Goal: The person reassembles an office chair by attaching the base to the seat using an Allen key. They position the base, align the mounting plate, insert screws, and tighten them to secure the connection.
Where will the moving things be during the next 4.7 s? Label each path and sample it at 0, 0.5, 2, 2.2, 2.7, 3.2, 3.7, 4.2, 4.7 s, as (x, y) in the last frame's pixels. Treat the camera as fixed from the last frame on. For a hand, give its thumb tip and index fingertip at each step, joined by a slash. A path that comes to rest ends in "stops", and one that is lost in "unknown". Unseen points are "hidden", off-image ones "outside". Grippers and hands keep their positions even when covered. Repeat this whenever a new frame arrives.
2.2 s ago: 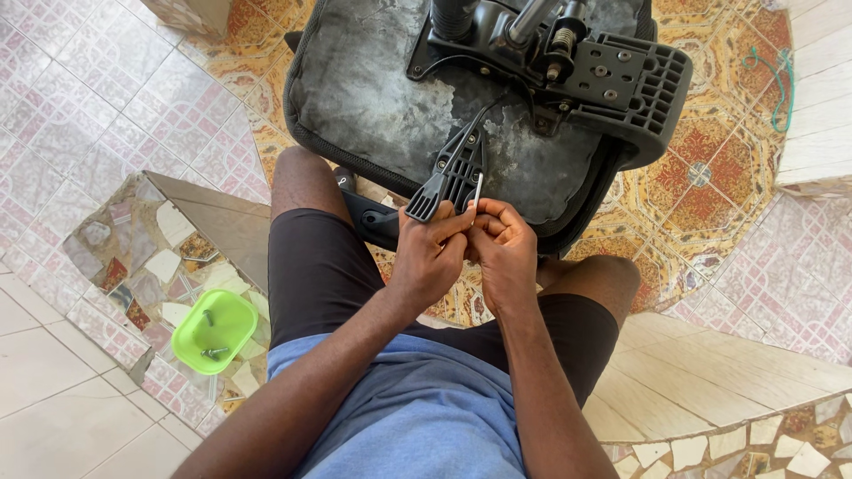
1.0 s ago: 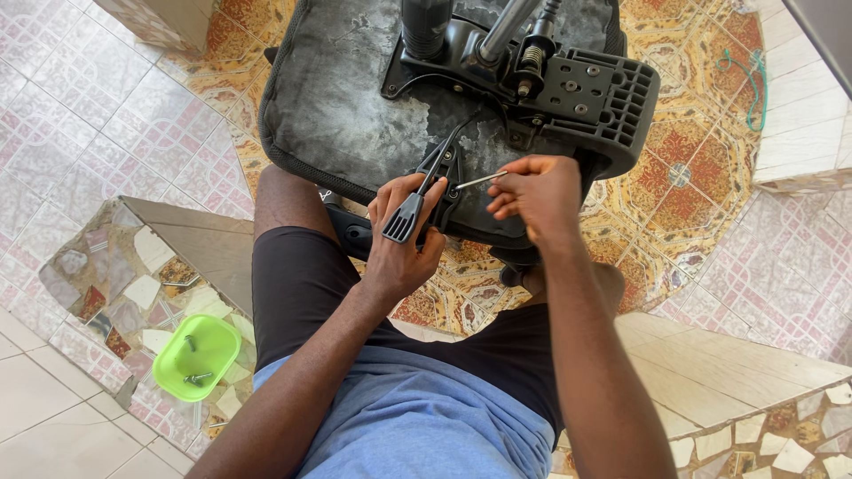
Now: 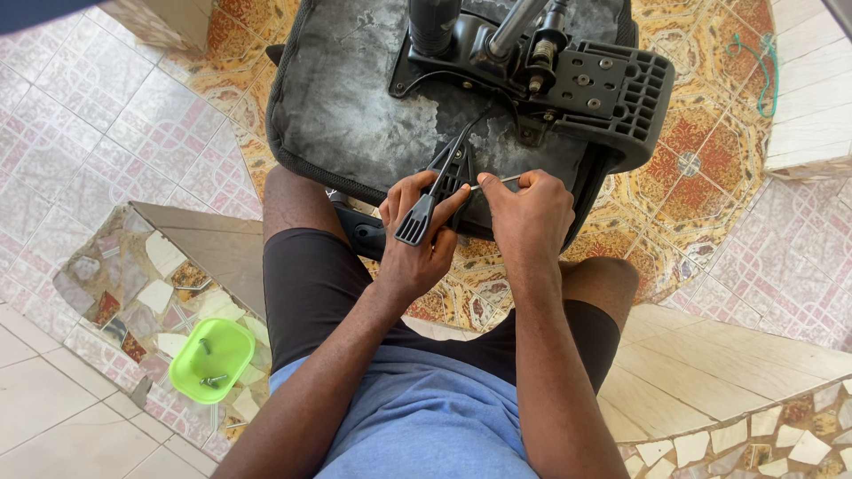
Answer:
silver Allen key: (498, 181) (493, 183) (462, 240) (471, 246) (500, 221) (487, 168) (474, 192) (460, 218) (496, 211)
left hand: (440, 229)/(465, 187) (441, 237)/(463, 194) (450, 264)/(445, 252) (455, 275)/(466, 257) (474, 248)/(475, 212) (463, 215)/(474, 192) (454, 188)/(459, 148) (454, 254)/(450, 221) (471, 275)/(489, 231)
right hand: (484, 177)/(501, 200) (477, 184)/(500, 200) (476, 265)/(489, 245) (458, 277)/(470, 254) (518, 236)/(524, 229) (478, 170)/(486, 169) (472, 181)/(463, 169) (496, 208)/(495, 196) (519, 216)/(510, 208)

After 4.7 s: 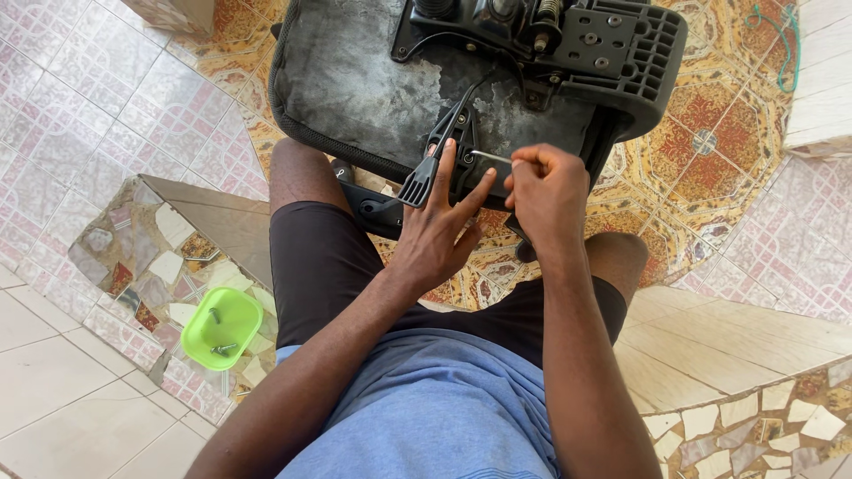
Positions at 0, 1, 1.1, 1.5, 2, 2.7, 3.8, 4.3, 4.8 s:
silver Allen key: (494, 157) (471, 174) (468, 176) (490, 173) (481, 146) (472, 178) (457, 178) (499, 151) (495, 153)
left hand: (472, 222)/(488, 176) (444, 181)/(440, 163) (451, 195)/(446, 186) (452, 195)/(450, 163) (453, 190)/(444, 148) (414, 167)/(420, 132) (439, 200)/(426, 132) stops
right hand: (517, 160)/(509, 155) (461, 179)/(454, 175) (460, 192)/(461, 183) (503, 190)/(513, 181) (468, 147)/(492, 110) (447, 201)/(453, 201) (457, 190)/(447, 179) (501, 159)/(505, 165) (460, 176)/(448, 170)

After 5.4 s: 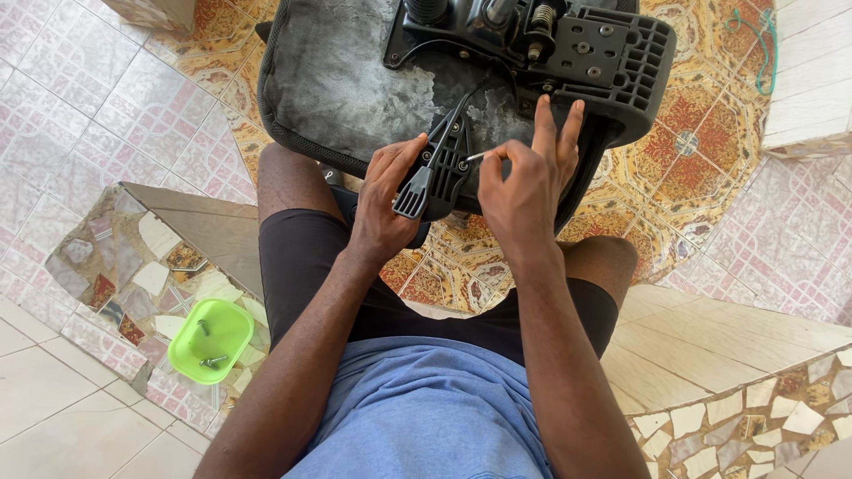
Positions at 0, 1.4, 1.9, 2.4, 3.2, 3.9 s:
silver Allen key: (483, 154) (433, 144) (488, 165) (484, 147) (479, 119) (486, 158)
left hand: (432, 180)/(422, 136) (427, 178)/(416, 126) (420, 174)/(417, 128) (428, 175)/(420, 126) (444, 188)/(411, 119) (437, 182)/(409, 120)
right hand: (493, 155)/(494, 165) (457, 160)/(447, 157) (517, 189)/(497, 191) (453, 151)/(452, 158) (477, 140)/(479, 144) (495, 180)/(493, 174)

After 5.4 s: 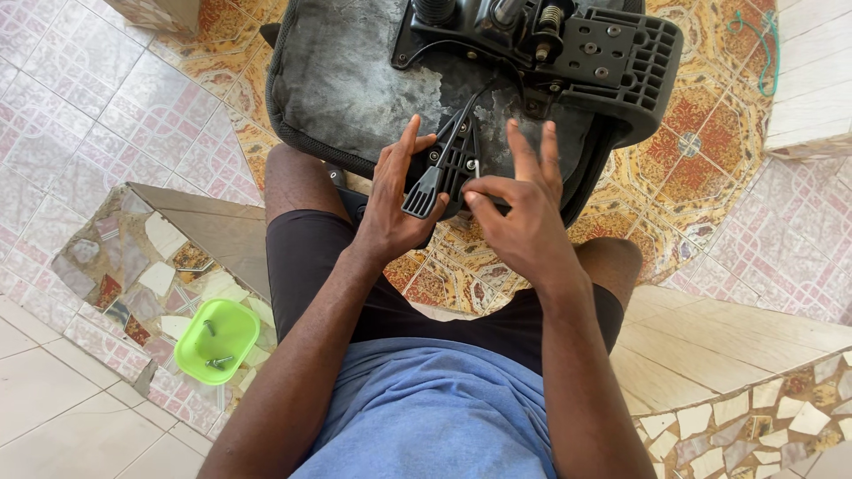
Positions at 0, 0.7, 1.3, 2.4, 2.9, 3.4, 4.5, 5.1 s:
silver Allen key: (478, 174) (449, 170) hidden (480, 174) (490, 158) (500, 143) (490, 175) (517, 162)
left hand: (446, 193)/(413, 121) (444, 213)/(416, 121) (447, 212)/(420, 121) (447, 213)/(419, 122) (445, 214)/(419, 125) (446, 215)/(423, 125) (455, 211)/(441, 136) (465, 172)/(465, 153)
right hand: (470, 201)/(465, 198) (451, 186)/(450, 184) (457, 167)/(461, 145) (477, 194)/(477, 195) (444, 179)/(444, 165) (497, 161)/(506, 155) (488, 146)/(475, 152) (508, 159)/(495, 156)

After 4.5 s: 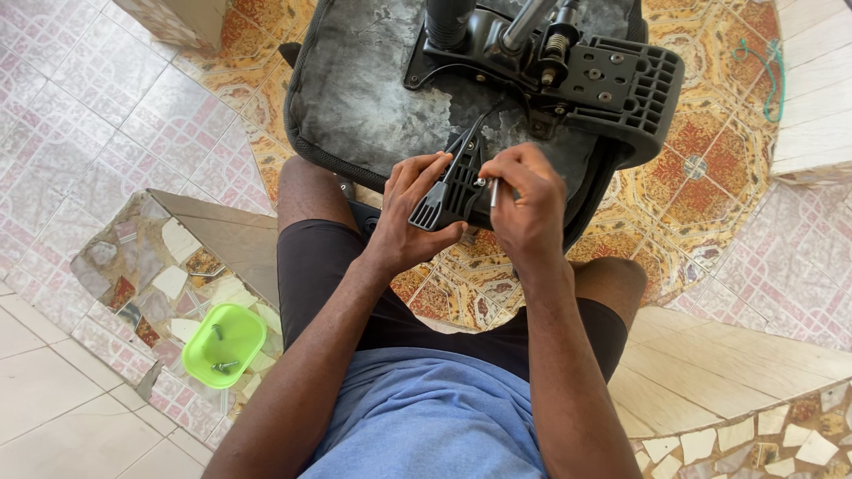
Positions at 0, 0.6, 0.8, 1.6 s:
silver Allen key: (494, 192) (520, 181) (519, 181) (500, 158)
left hand: (460, 226)/(449, 155) (470, 189)/(470, 171) (472, 185)/(468, 175) (461, 208)/(463, 137)
right hand: (493, 165)/(480, 170) (511, 178)/(499, 175) (510, 178)/(497, 176) (469, 174)/(479, 187)

